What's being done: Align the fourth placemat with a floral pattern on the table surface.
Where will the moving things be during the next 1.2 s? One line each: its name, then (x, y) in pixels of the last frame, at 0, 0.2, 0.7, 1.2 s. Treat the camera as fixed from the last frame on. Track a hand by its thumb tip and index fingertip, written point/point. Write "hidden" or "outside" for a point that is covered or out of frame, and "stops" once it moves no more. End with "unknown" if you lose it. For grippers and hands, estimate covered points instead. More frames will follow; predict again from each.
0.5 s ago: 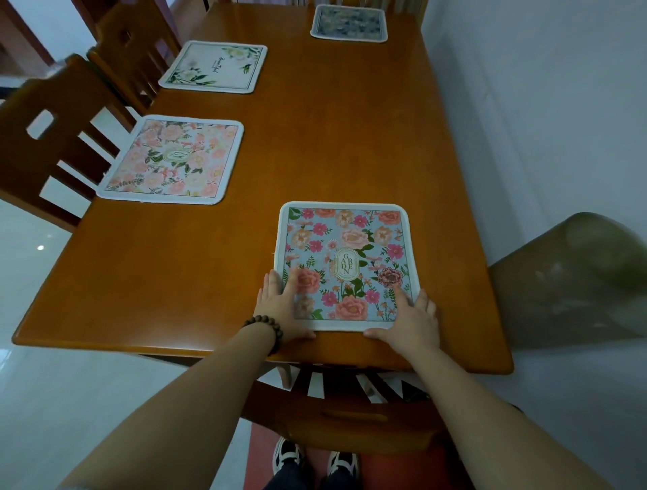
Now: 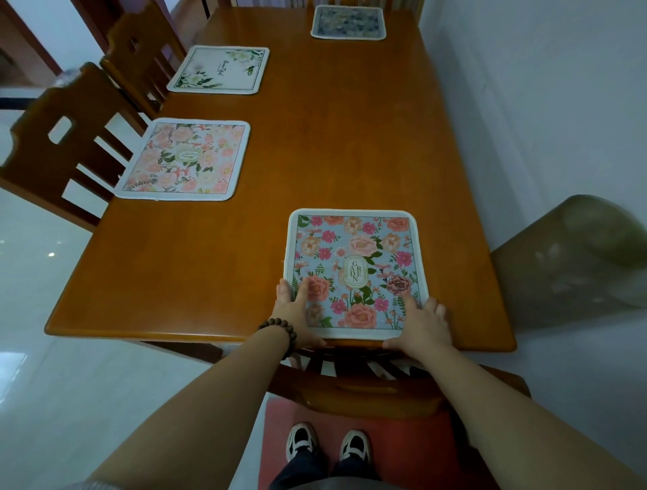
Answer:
left hand: (328, 341)/(306, 272) (324, 347)/(307, 278) (315, 341)/(296, 276) (312, 341)/(292, 278)

